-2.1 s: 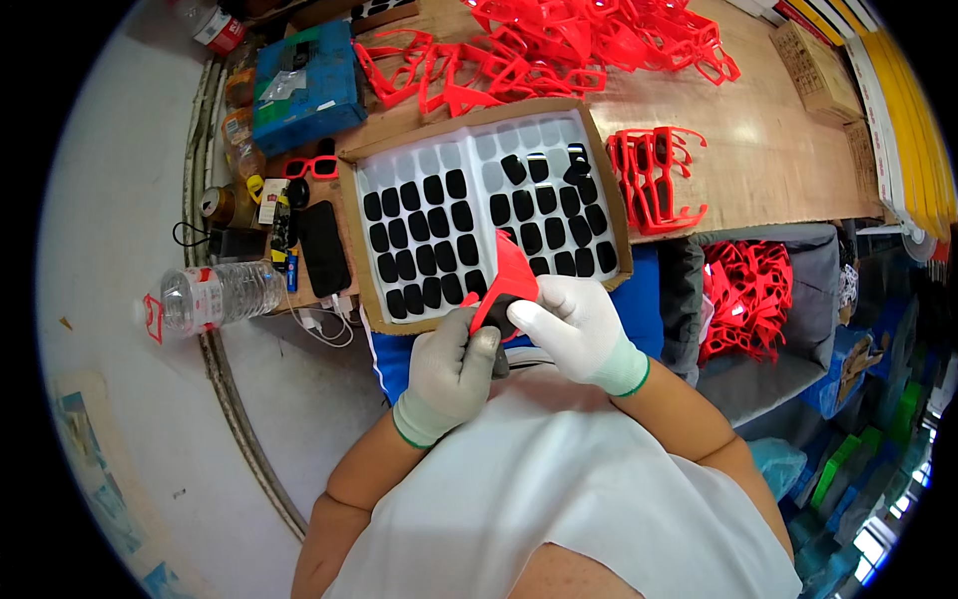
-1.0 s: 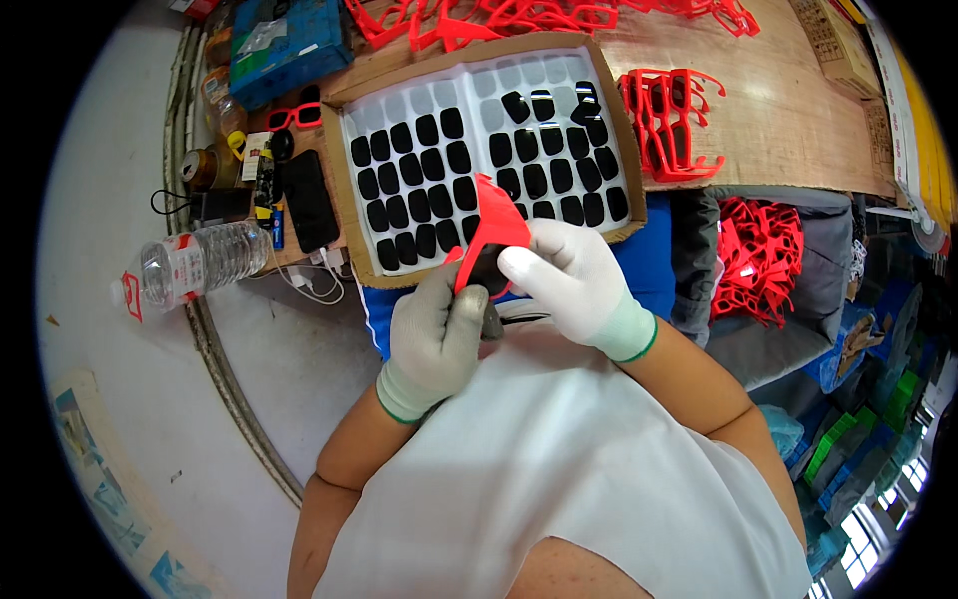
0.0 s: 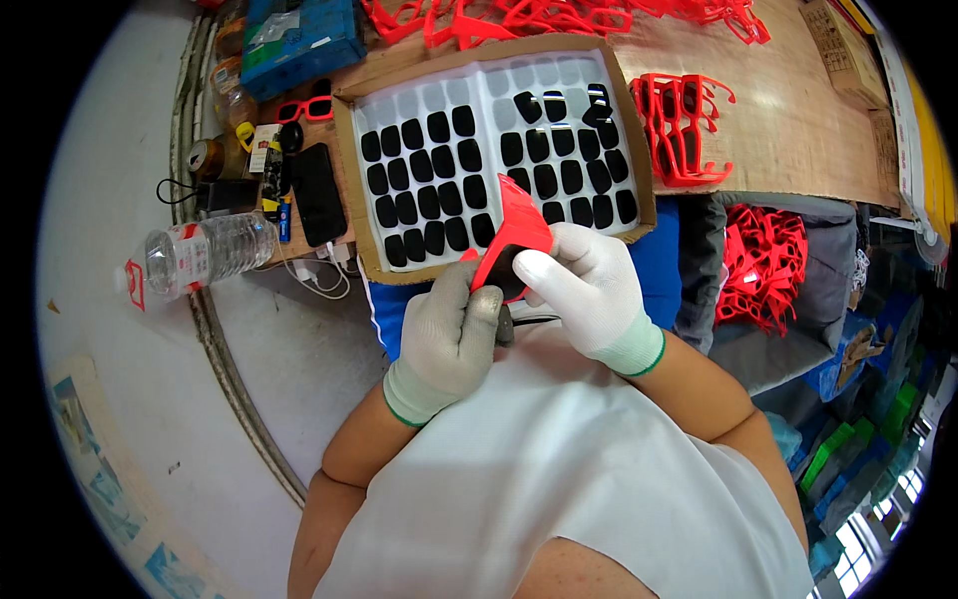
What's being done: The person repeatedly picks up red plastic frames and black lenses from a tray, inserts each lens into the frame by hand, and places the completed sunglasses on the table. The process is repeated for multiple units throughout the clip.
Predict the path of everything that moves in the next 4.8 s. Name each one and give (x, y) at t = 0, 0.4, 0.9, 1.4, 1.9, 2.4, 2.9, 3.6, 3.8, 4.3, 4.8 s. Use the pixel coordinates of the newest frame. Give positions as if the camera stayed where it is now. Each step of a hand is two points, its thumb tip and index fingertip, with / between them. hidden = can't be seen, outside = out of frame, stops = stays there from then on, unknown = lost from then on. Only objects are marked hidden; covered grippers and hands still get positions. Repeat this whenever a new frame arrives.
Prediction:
red sunglasses frame: (506, 252) (511, 269) (518, 262) (516, 244) (506, 280) (596, 186) (638, 215) (541, 240) (540, 240) (535, 224) (536, 238)
black lens: (506, 271) (510, 285) (523, 278) (518, 261) (525, 301) (583, 244) (615, 272) (571, 307) (569, 307) (566, 303) (563, 300)
black lens: (463, 121) (463, 121) (463, 121) (463, 121) (463, 121) (455, 120) (478, 145) (542, 257) (542, 255) (538, 239) (538, 246)
left hand: (492, 289)/(499, 270) (485, 308)/(502, 291) (491, 300)/(506, 295) (517, 283)/(506, 277) (509, 324)/(495, 295) (464, 131)/(441, 118) (512, 150)/(498, 144) (532, 253)/(543, 236) (533, 253)/(543, 237) (526, 225)/(528, 227) (525, 236)/(531, 236)
right hand: (524, 261)/(509, 264) (535, 268)/(514, 275) (547, 270)/(519, 271) (533, 264)/(531, 266) (546, 294)/(557, 241) (642, 235)/(607, 230) (633, 280)/(626, 187) (567, 272)/(547, 281) (565, 268)/(540, 275) (558, 247)/(544, 256) (554, 265)/(531, 261)

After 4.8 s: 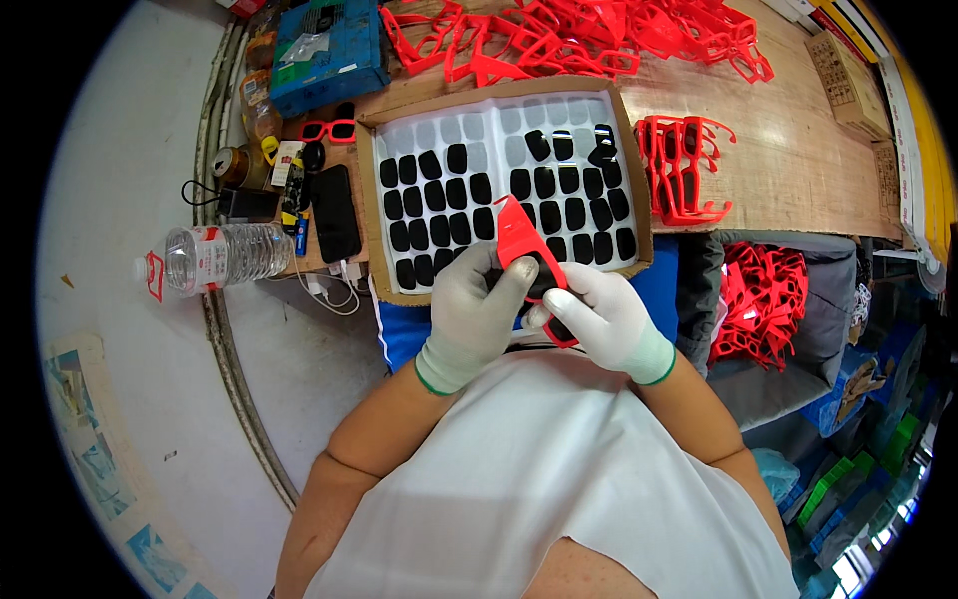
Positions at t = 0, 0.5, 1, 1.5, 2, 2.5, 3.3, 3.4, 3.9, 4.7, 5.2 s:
red sunglasses frame: (536, 270) (537, 282) (530, 277) (521, 260) (515, 255) (706, 177) (713, 167) stops
red sunglasses frame: (419, 37) (419, 37) (419, 37) (419, 37) (419, 37) (409, 32) (407, 26) (411, 30) (407, 42) (473, 270) (520, 272)
black lens: (561, 329) (562, 348) (559, 352) hidden hidden hidden (715, 191) stops
black lens: (537, 277) (534, 291) (533, 289) (521, 273) (511, 268) (700, 155) (708, 144) stops
black lens: (537, 145) (537, 145) (537, 145) (537, 145) (537, 145) (537, 145) (537, 145) (537, 145) (537, 145) (535, 177) (531, 282)
left hand: (526, 267)/(532, 267) (521, 278)/(531, 278) (516, 292)/(529, 277) (520, 278)/(518, 269) (494, 267)/(501, 242) (395, 33)/(399, 45) (397, 35)/(402, 44) (395, 30)/(397, 41) (409, 76)/(382, 74) (463, 295)/(479, 270) (516, 298)/(523, 286)
right hand: (552, 295)/(531, 290) (553, 312)/(535, 318) (545, 310)/(548, 331) (533, 296)/(546, 318) (553, 331)/(524, 250) (706, 190)/(718, 163) (582, 302)/(569, 292) (591, 301)/(579, 293) (592, 274)/(584, 260) (541, 189)/(536, 179) (548, 292)/(546, 268)

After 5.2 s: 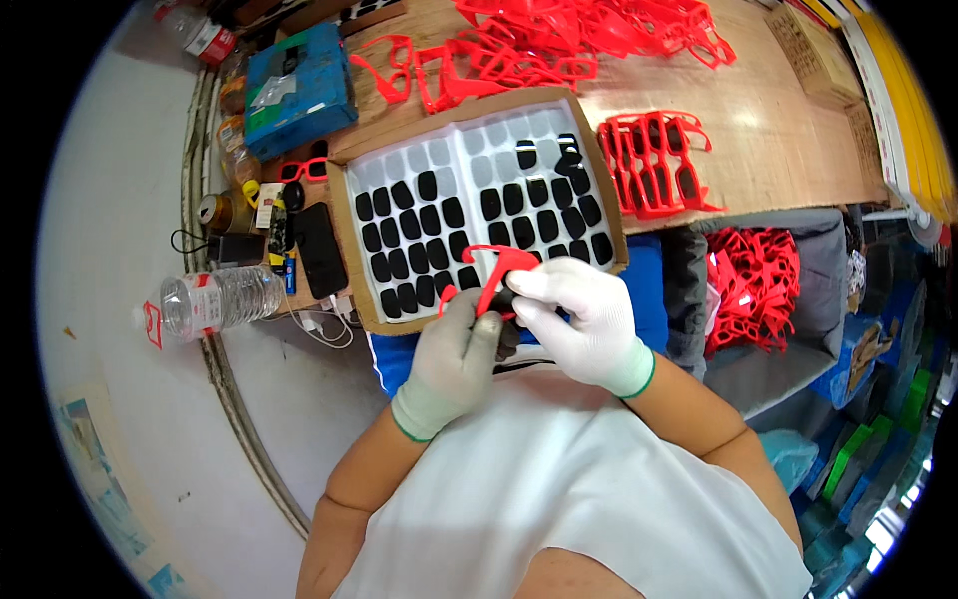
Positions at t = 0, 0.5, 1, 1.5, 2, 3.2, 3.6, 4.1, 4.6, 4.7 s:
red sunglasses frame: (494, 289) (511, 311) (503, 305) (490, 306) (493, 308) (500, 297) (490, 296) (481, 315) (483, 301) (482, 303)
black lens: (504, 298) (513, 309) (510, 309) (500, 307) (504, 314) (515, 299) (507, 302) (500, 318) (501, 306) (500, 310)
left hand: (494, 316)/(502, 303) (499, 335)/(512, 315) (497, 332)/(510, 320) (487, 321)/(493, 320) (495, 328)/(498, 318) (516, 321)/(511, 314) (510, 322)/(499, 313) (499, 340)/(494, 331) (504, 323)/(492, 321) (503, 324)/(490, 322)
right hand: (524, 306)/(518, 283) (528, 299)/(519, 310) (526, 296)/(513, 303) (521, 301)/(506, 309) (522, 304)/(518, 314) (528, 291)/(528, 301) (524, 296)/(519, 297) (521, 317)/(502, 312) (516, 307)/(518, 313) (513, 309)/(518, 314)

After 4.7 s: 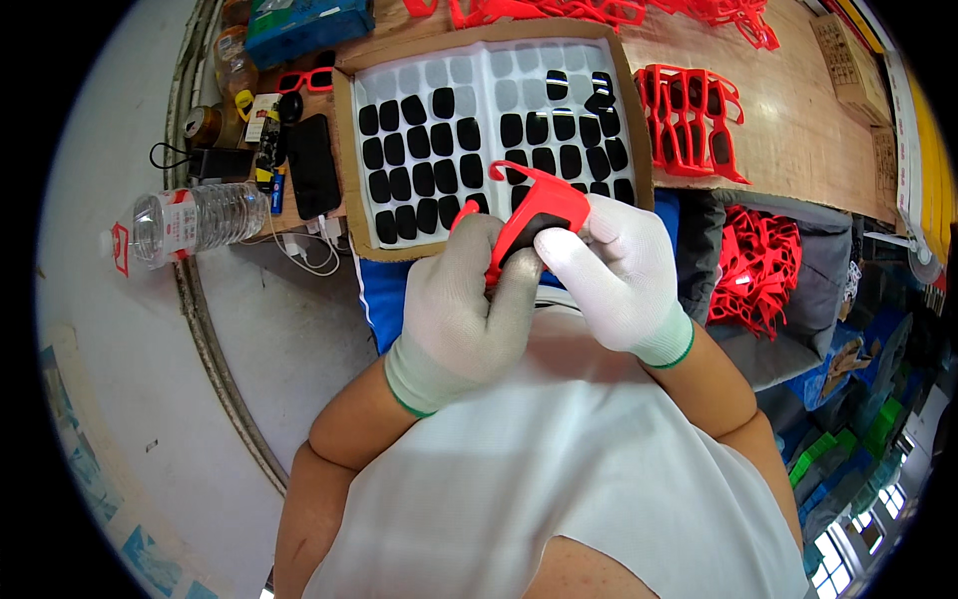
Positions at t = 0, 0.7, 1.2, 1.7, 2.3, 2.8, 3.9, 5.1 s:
red sunglasses frame: (524, 222) (518, 215) (535, 251) (577, 168) (573, 180) (563, 211) (536, 218) (521, 223)
black lens: (533, 237) (527, 228) (565, 257) (607, 207) (576, 229) (580, 275) (580, 291) (567, 293)
black lens: (443, 103) (443, 103) (443, 103) (436, 94) (496, 207) (486, 216) (540, 233) (526, 241)
left hand: (531, 255)/(513, 252) (516, 249)/(511, 226) (514, 188)/(506, 171) (446, 99)/(433, 91) (485, 213)/(485, 192) (480, 220)/(482, 207) (520, 228)/(536, 217) (510, 232)/(527, 228)
right hand: (547, 238)/(547, 246) (536, 232)/(522, 227) (590, 254)/(580, 228) (627, 207)/(593, 207) (592, 254)/(565, 154) (578, 246)/(545, 192) (549, 261)/(536, 252) (554, 260)/(531, 263)

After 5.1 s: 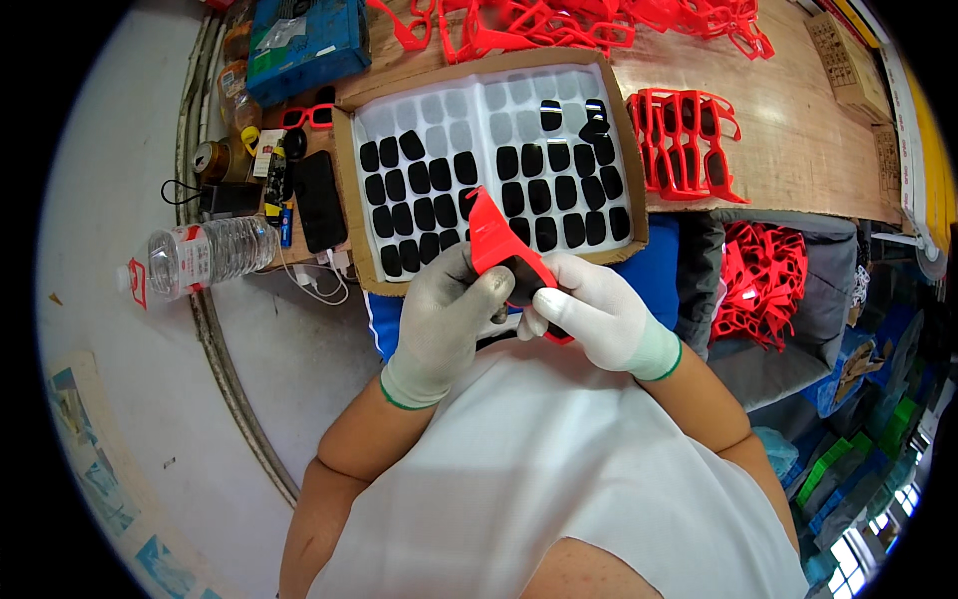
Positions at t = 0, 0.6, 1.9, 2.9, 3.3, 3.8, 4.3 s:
red sunglasses frame: (512, 264) (510, 263) (519, 256) (514, 266) (511, 264) (508, 248) (515, 230)
black lens: (518, 280) (516, 285) (519, 273) (523, 291) (514, 282) (509, 264) (517, 249)
left hand: (501, 274)/(517, 269) (500, 279)/(507, 274) (508, 262)/(511, 265) (506, 290)/(527, 285) (499, 284)/(510, 269) (502, 268)/(501, 257) (517, 219)/(528, 201)
right hand: (544, 298)/(524, 300) (539, 299)/(519, 303) (540, 290)/(524, 290) (535, 309)/(532, 327) (522, 308)/(529, 323) (523, 285)/(533, 308) (558, 270)/(537, 240)

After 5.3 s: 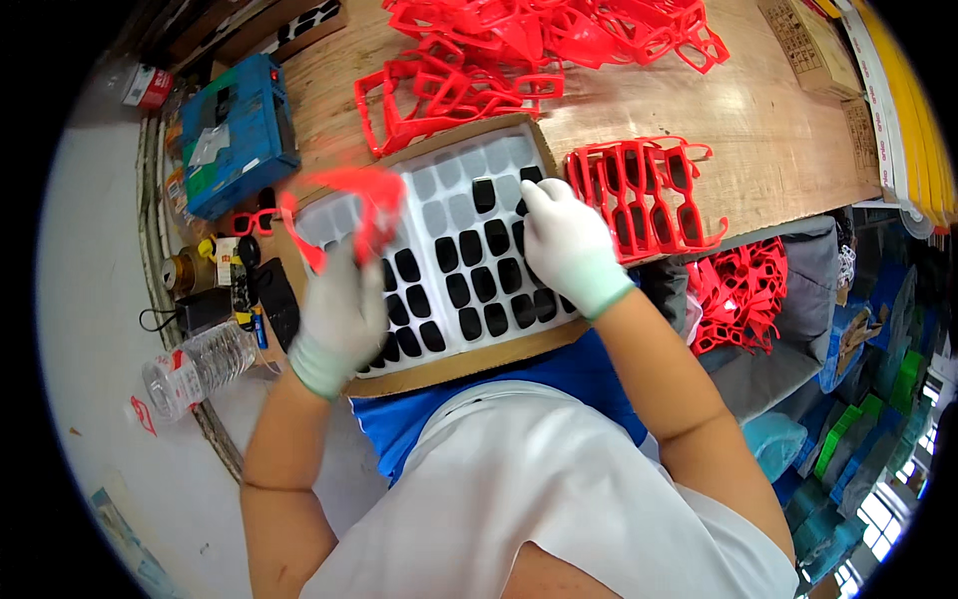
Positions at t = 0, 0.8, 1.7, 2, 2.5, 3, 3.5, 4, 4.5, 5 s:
red sunglasses frame: (352, 214) (408, 382) (470, 390) (472, 409) (467, 414) (472, 414) (465, 402) stops
black lens: (528, 202) hidden (479, 396) stops
left hand: (369, 253)/(370, 226) (411, 405)/(417, 383) (466, 417)/(477, 392) (469, 429)/(485, 404) (457, 427)/(479, 401) (457, 424)/(479, 406) (457, 424)/(468, 399) (454, 421)/(465, 403) (454, 426)/(470, 404) (461, 421)/(468, 411)
right hand: (545, 216)/(541, 193) (523, 280)/(512, 265) (500, 395)/(489, 376) (495, 407)/(476, 398) (486, 396)/(473, 392) (498, 412)/(472, 397) (485, 408)/(483, 405) (486, 405)/(455, 395) (486, 399)/(462, 391) (489, 412)/(470, 401)

